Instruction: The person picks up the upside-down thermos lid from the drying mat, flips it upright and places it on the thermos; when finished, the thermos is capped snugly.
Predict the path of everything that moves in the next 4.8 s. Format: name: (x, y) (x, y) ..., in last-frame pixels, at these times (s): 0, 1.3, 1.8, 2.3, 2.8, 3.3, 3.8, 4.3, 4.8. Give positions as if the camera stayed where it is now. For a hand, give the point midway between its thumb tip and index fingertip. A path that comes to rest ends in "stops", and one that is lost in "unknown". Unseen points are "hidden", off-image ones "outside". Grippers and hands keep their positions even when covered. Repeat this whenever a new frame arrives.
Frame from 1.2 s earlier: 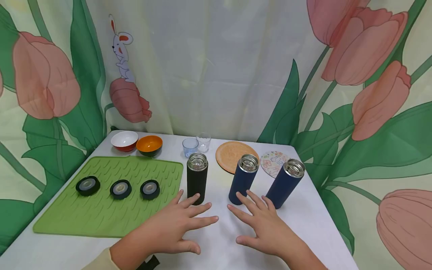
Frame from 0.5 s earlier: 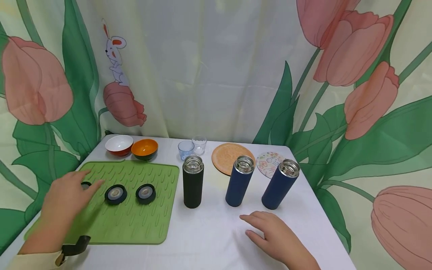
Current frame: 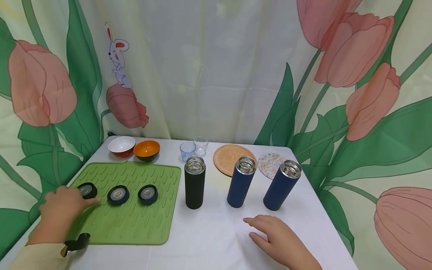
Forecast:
black thermos lid with silver top: (86, 191) (175, 213) (203, 224) (205, 221) (207, 220) (207, 223) (204, 220) (207, 222) (206, 223)
left hand: (87, 200) (176, 217) (205, 230) (205, 225) (205, 216) (211, 222) (209, 222) (212, 225) (213, 226)
right hand: (248, 230) (220, 218) (207, 228) (209, 224) (213, 219) (213, 223) (217, 217) (211, 225) (211, 226)

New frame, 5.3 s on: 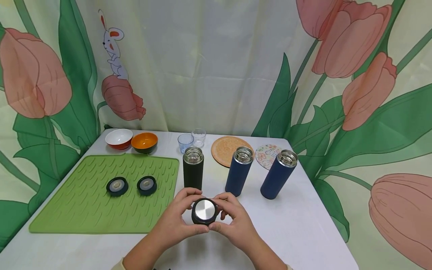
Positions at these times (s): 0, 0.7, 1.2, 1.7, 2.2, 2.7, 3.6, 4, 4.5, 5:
black thermos lid with silver top: (205, 211) (188, 204) (187, 189) (191, 148) (193, 151) stops
left hand: (211, 214) (195, 207) (192, 190) (196, 149) (196, 152) (195, 154) (196, 154) (194, 152) (197, 151) (198, 151)
right hand: (209, 213) (202, 172) (196, 175) stops

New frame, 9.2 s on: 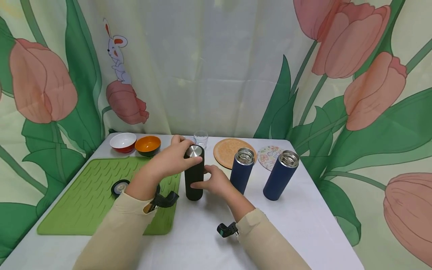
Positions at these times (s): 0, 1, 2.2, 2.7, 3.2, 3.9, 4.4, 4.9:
left hand: (200, 153) (199, 154) (200, 155) (202, 155) (202, 154) (182, 154) (134, 168) (127, 193)
right hand: (195, 179) (195, 180) (195, 179) (195, 179) (197, 178) (201, 178) (205, 181) (216, 192)

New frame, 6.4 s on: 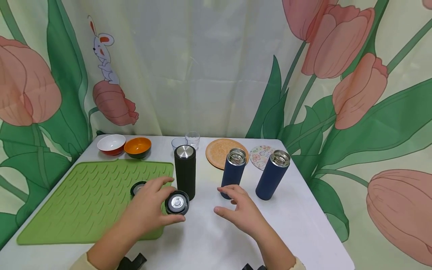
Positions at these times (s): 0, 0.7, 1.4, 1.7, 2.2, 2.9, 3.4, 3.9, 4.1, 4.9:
navy blue thermos lid: (177, 202) (205, 208) (207, 205) (205, 207) (203, 207) (206, 205) (209, 206) (207, 207) (209, 208) (226, 191)
left hand: (182, 207) (211, 215) (205, 210) (203, 204) (205, 210) (211, 207) (214, 208) (213, 211) (215, 212) (232, 191)
right hand: (217, 200) (209, 210) (211, 207) (209, 211) (208, 213) (211, 207) (212, 207) (240, 184) (244, 174) (236, 173)

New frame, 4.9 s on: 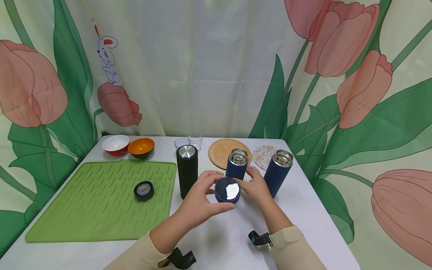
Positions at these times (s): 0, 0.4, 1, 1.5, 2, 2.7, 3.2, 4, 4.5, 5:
navy blue thermos lid: (227, 191) (240, 153) stops
left hand: (233, 191) (247, 154) (245, 155) (244, 154) (245, 155) (247, 156) (244, 152) (245, 154) (242, 152) (242, 150)

